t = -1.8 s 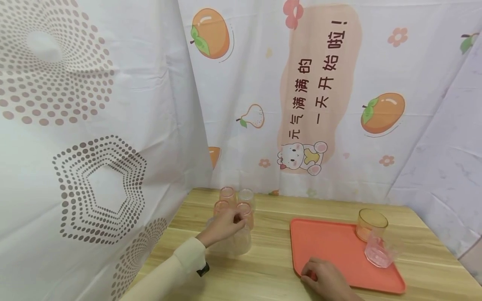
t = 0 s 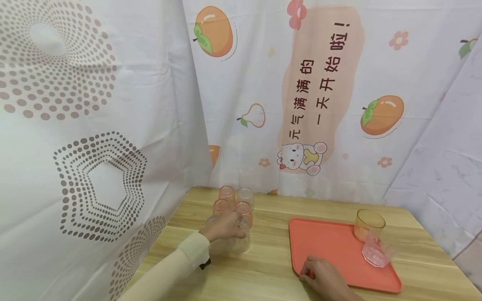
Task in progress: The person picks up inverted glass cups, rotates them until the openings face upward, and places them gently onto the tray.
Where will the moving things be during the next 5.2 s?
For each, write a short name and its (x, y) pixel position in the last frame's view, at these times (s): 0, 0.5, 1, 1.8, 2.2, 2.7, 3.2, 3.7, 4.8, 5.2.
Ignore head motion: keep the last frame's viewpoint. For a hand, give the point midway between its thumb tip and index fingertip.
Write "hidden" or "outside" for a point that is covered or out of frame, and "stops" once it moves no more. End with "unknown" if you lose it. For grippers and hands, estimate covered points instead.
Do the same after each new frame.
clear faceted glass cup: (240, 236) (241, 237) (248, 240) (265, 241) (272, 243) (276, 244) (285, 242) (298, 242) (318, 242) (322, 241)
left hand: (244, 232) (242, 236) (245, 236) (261, 239) (266, 241) (270, 241) (273, 242) (272, 249) (285, 268) (288, 270)
right hand: (301, 285) (301, 284) (300, 284) (291, 267) (289, 257) (291, 256) (297, 250) (310, 247) (330, 246) (335, 246)

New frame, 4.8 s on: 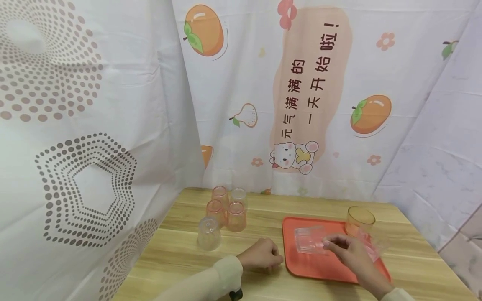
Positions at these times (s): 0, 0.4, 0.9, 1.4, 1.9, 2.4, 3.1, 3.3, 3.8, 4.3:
clear faceted glass cup: (310, 240) (314, 239) (319, 239) (324, 237) (329, 231) (329, 226) (331, 220) stops
left hand: (279, 267) (282, 270) (284, 271) stops
right hand: (323, 244) (327, 244) (332, 243) (337, 240) (339, 235) (338, 230) (338, 225) stops

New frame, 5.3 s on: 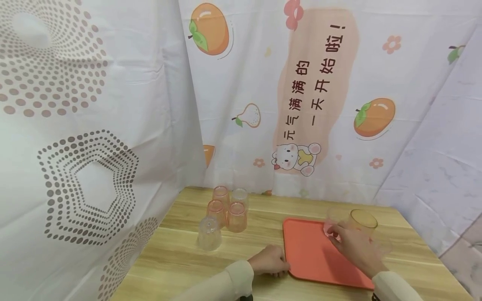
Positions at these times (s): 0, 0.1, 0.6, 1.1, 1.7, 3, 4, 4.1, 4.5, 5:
clear faceted glass cup: (209, 233) (209, 233) (209, 233) (209, 233) hidden (211, 233) (210, 233) (210, 233) (217, 233) (226, 238)
left hand: (287, 275) (287, 274) (275, 263) (263, 249) (236, 232) (213, 231) (212, 229) (212, 230) (218, 230) (223, 236)
right hand: (329, 240) (326, 244) (307, 267) (297, 280) (297, 285) stops

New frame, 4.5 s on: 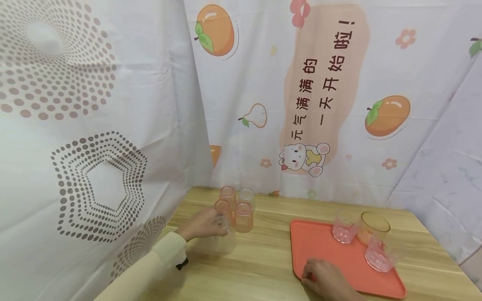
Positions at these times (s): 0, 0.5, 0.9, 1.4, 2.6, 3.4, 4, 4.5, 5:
clear faceted glass cup: (224, 233) (233, 238) (241, 241) (250, 244) (271, 249) (279, 247) (290, 247) (301, 242) (312, 238)
left hand: (224, 230) (230, 236) (237, 239) (247, 243) (267, 247) (271, 250) (270, 266) (279, 272) (289, 276)
right hand: (303, 287) (304, 288) (302, 287) (297, 278) (288, 265) (296, 255) (301, 254) (310, 251) (321, 247)

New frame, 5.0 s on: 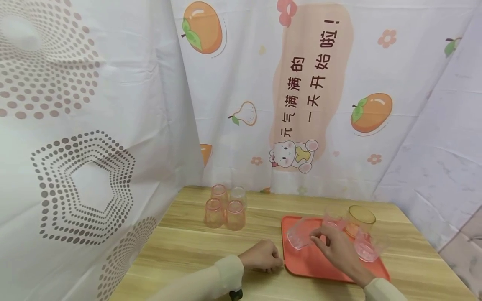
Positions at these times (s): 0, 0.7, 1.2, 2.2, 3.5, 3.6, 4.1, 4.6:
clear faceted glass cup: (301, 232) (311, 228) (320, 233) (341, 241) stops
right hand: (310, 241) (319, 235) (325, 238) (348, 250) (321, 265) (317, 268) (300, 276) (298, 280)

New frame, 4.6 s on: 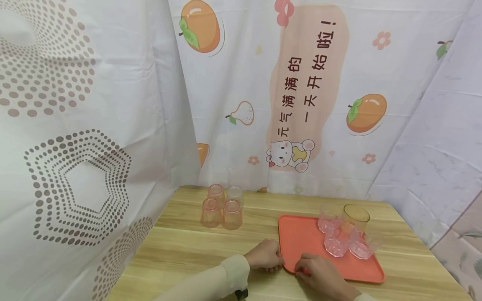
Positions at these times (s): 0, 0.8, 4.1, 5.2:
pink tinted glass cup: (233, 215) (233, 215) (241, 221) (263, 232)
left hand: (281, 269) (251, 223) (241, 218) (257, 231)
right hand: (296, 278) (296, 279) (290, 279) (282, 258)

